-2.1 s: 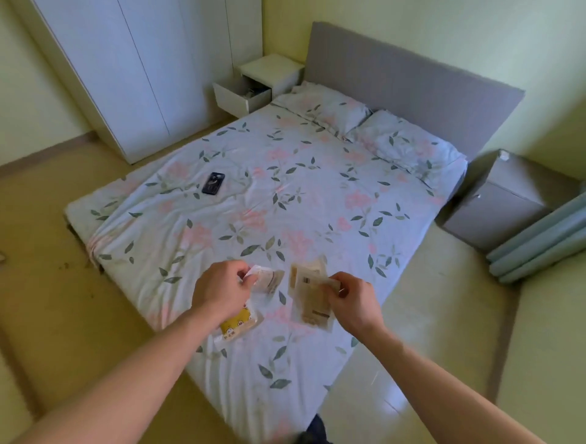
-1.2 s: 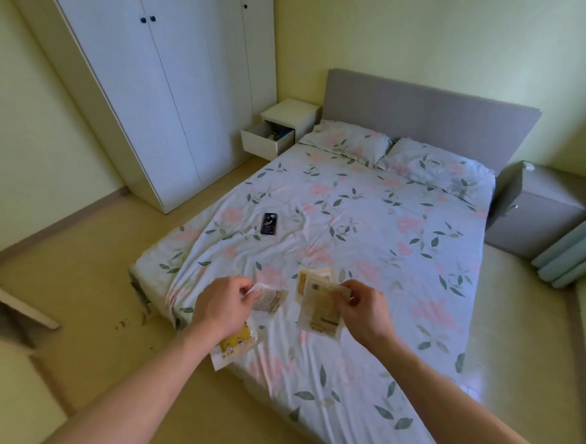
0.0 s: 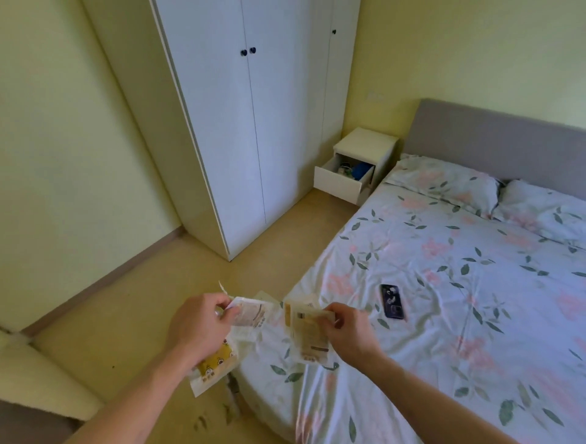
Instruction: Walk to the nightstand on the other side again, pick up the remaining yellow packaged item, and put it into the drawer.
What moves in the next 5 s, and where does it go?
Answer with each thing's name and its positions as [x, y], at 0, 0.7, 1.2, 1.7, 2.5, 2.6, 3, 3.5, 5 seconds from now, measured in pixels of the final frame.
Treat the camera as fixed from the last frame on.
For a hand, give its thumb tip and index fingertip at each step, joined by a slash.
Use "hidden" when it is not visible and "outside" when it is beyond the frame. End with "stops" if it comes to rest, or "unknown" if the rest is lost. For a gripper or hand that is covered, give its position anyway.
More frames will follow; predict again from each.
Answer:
yellow patterned packet: [213, 363] [142, 213] [160, 159] [201, 136] [282, 117] [288, 115] [312, 114] [335, 114] [341, 151]
white-backed yellow packet: [249, 312] [187, 216] [197, 170] [229, 149] [300, 128] [304, 126] [327, 123] [345, 124] [353, 131]
yellow patterned packet: hidden hidden [185, 142] hidden hidden hidden hidden [347, 106] [343, 145]
white-backed yellow packets: [310, 333] [237, 247] [234, 192] [248, 165] [320, 136] [325, 134] [341, 126] [367, 126] [358, 164]
yellow patterned packet: [293, 315] [214, 216] [215, 161] [237, 136] [316, 112] [320, 111] [339, 106] [366, 108] [357, 151]
left hand: [237, 304]/[231, 317] [180, 203]/[173, 208] [192, 156]/[186, 162] [226, 135]/[225, 139] [300, 116]/[299, 120] [304, 116]/[303, 119] [327, 114]/[327, 117] [347, 117]/[346, 120] [340, 153]/[339, 156]
right hand: [321, 316]/[320, 325] [239, 228]/[233, 232] [235, 172]/[229, 175] [250, 150]/[244, 151] [325, 123]/[321, 123] [329, 122]/[325, 122] [348, 116]/[343, 115] [374, 117]/[370, 115] [364, 156]/[362, 157]

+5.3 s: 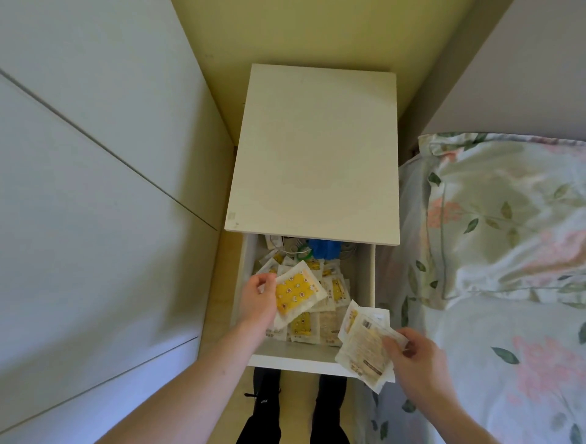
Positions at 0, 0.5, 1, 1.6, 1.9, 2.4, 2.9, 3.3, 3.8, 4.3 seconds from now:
yellow patterned packet: [296, 292] [311, 272] [311, 272] [311, 272] [311, 272] [311, 272] [311, 272] [311, 272] hidden hidden
white-backed yellow packets: [369, 351] [370, 353] [323, 321] [331, 329] [348, 340] [349, 322] [313, 299] [313, 299] [313, 299] hidden
yellow patterned packet: [353, 320] [349, 331] [296, 308] [304, 317] [286, 299] [273, 306] [273, 306] [273, 306] [273, 306] hidden
white nightstand drawer: [304, 364] [304, 364] [304, 364] [304, 364] [304, 364] [304, 364] [301, 360] [298, 354] [304, 308] [309, 252]
left hand: [270, 273]/[272, 274] [263, 325]/[265, 318] [257, 304]/[261, 299] [303, 316]/[298, 322] [277, 300]/[279, 294] [263, 331]/[261, 327] [232, 354]/[209, 348] [235, 355]/[230, 353] [242, 304]/[229, 302] [256, 261]/[243, 245]
right hand: [388, 339]/[382, 345] [390, 340]/[380, 343] [336, 305]/[329, 307] [347, 315]/[336, 319] [368, 334]/[357, 343] [370, 323]/[360, 321] [365, 376]/[384, 360] [363, 372]/[372, 371] [371, 320]/[381, 314] [362, 261]/[372, 258]

